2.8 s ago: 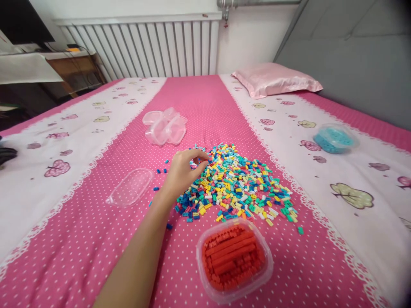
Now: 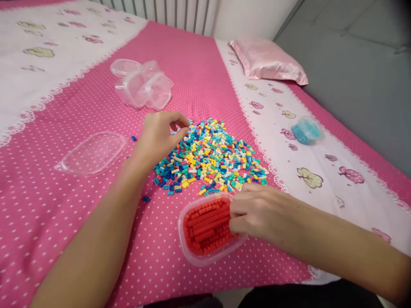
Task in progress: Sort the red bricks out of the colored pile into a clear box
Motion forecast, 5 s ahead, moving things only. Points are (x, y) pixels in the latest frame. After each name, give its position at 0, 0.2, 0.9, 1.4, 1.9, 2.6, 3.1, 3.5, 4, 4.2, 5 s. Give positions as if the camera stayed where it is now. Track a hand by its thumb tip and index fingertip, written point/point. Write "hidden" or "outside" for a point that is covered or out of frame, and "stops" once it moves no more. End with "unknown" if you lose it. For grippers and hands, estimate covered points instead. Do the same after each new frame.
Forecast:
right hand: (236, 229)/(245, 237) (235, 228)/(243, 235) (235, 220)/(246, 229) (240, 209)/(250, 223) (233, 215)/(239, 227) (230, 215)/(245, 228) (226, 220)/(242, 231) (211, 229)/(217, 244) (204, 227)/(213, 243) (205, 236)/(209, 246) (217, 241)/(215, 255)

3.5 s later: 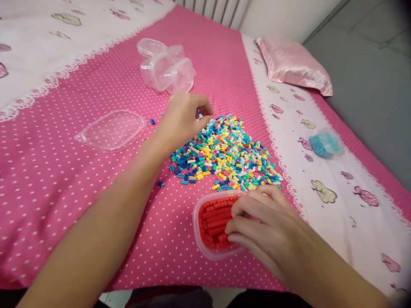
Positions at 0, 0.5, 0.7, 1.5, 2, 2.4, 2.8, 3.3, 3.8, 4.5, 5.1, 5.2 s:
left hand: (208, 118)/(213, 118) (207, 117)/(212, 118) (207, 117)/(212, 118) (207, 118)/(212, 118) (207, 118)/(211, 118) (207, 118)/(213, 118) (208, 117)/(213, 119) (208, 117)/(212, 119) (199, 113)/(204, 113) (190, 113)/(194, 114) (196, 113)/(200, 112) (196, 113)/(201, 113)
right hand: (229, 222)/(231, 238) (225, 219)/(227, 237) (228, 227)/(223, 239) (239, 235)/(229, 248) (239, 224)/(230, 246) (229, 232)/(226, 249) (231, 226)/(228, 250) (229, 224)/(227, 248) (259, 183)/(253, 183) (217, 118)/(219, 113) (254, 218)/(258, 219) (255, 231)/(260, 239)

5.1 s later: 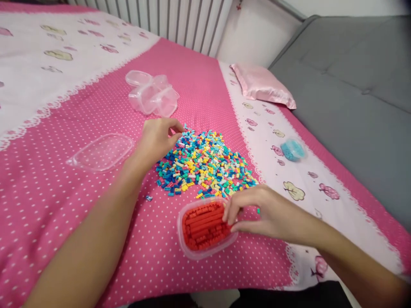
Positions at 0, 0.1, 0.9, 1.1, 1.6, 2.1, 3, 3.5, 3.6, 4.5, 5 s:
left hand: (179, 136)/(183, 134) (180, 136)/(184, 135) (180, 136)/(185, 135) (181, 136)/(185, 135) (180, 136)/(185, 135) (181, 135)/(185, 135) (181, 135)/(185, 135) (189, 142)/(192, 142) (197, 147)/(198, 148) (208, 160)/(208, 161) (210, 161)/(211, 162)
right hand: (229, 222)/(231, 221) (233, 233)/(236, 240) (228, 225)/(230, 232) (226, 225)/(230, 232) (225, 219)/(229, 234) (225, 224)/(220, 237) (226, 219)/(225, 234) (246, 160)/(248, 154) (242, 141)/(243, 137) (225, 157)/(223, 157) (226, 159)/(223, 160)

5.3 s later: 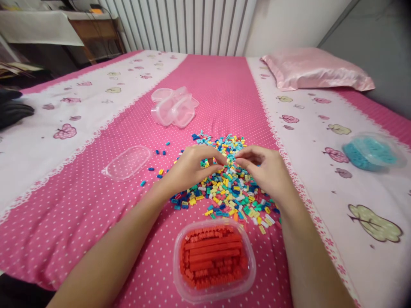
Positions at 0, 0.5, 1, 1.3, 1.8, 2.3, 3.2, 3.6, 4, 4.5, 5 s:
small red brick: (227, 165) (223, 162) (223, 160) (221, 157) (222, 159) (221, 160) (223, 161) (223, 160) (224, 161) (222, 161) (221, 162)
small red brick: (236, 158) (226, 162) (226, 160) (225, 156) (226, 159) (223, 159) (226, 161) (227, 160) (227, 160) (226, 161) (224, 162)
left hand: (224, 166)/(227, 167) (222, 163)/(222, 162) (224, 162)/(221, 163) (223, 160)/(223, 155) (224, 162)/(222, 162) (224, 160)/(220, 164) (226, 165)/(222, 164) stops
right hand: (234, 160)/(234, 160) (224, 163)/(226, 159) (224, 156)/(240, 154) (223, 156)/(238, 148) (224, 158)/(241, 148) (223, 162)/(240, 142) (224, 160)/(243, 139) (223, 161)/(241, 133) stops

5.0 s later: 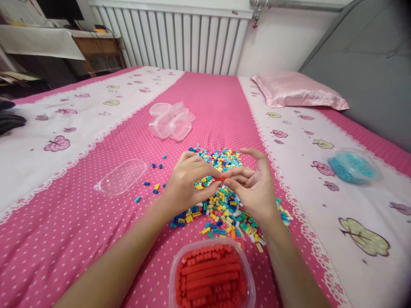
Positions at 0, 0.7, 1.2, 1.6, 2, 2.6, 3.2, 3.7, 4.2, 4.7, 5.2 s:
small red brick: (220, 180) (196, 155) (200, 160) (204, 164) (208, 169) (179, 158) (187, 156) stops
small red brick: hidden hidden hidden hidden (216, 165) (231, 168) (241, 289) (221, 289) (215, 294) stops
left hand: (222, 181)/(223, 181) (195, 156)/(194, 156) (183, 151)/(184, 151) (187, 154)/(188, 154) (209, 170)/(211, 169) (178, 156)/(177, 157) (187, 157)/(186, 157) (185, 156)/(185, 156) stops
right hand: (220, 178)/(240, 151) (259, 174)/(254, 167) (224, 149)/(227, 145) (227, 147)/(229, 146) (215, 167)/(216, 165) (227, 167)/(226, 167) (248, 291)/(245, 298) (227, 285)/(220, 293) (219, 289)/(215, 300) (217, 284)/(216, 303) (223, 283)/(217, 300)

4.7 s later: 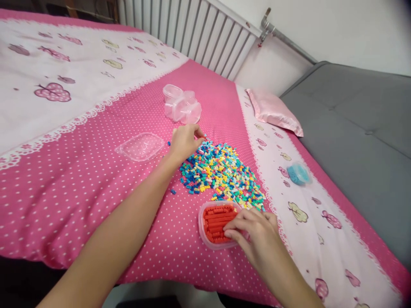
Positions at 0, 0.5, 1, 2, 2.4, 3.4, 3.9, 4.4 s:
small red brick: (204, 139) (204, 138) (204, 138) (203, 139) (194, 137) stops
small red brick: hidden hidden hidden hidden hidden (220, 151) (233, 209) (232, 208)
left hand: (201, 139)/(202, 138) (202, 138)/(202, 138) (201, 139)/(202, 137) (201, 141)/(201, 140) (193, 138)/(193, 139) stops
right hand: (225, 228)/(225, 237) (231, 225)/(227, 234) (229, 228)/(225, 236) (235, 223)/(233, 235) (237, 173)/(231, 177) (222, 153)/(219, 151) (238, 207)/(233, 213) (236, 204)/(231, 209)

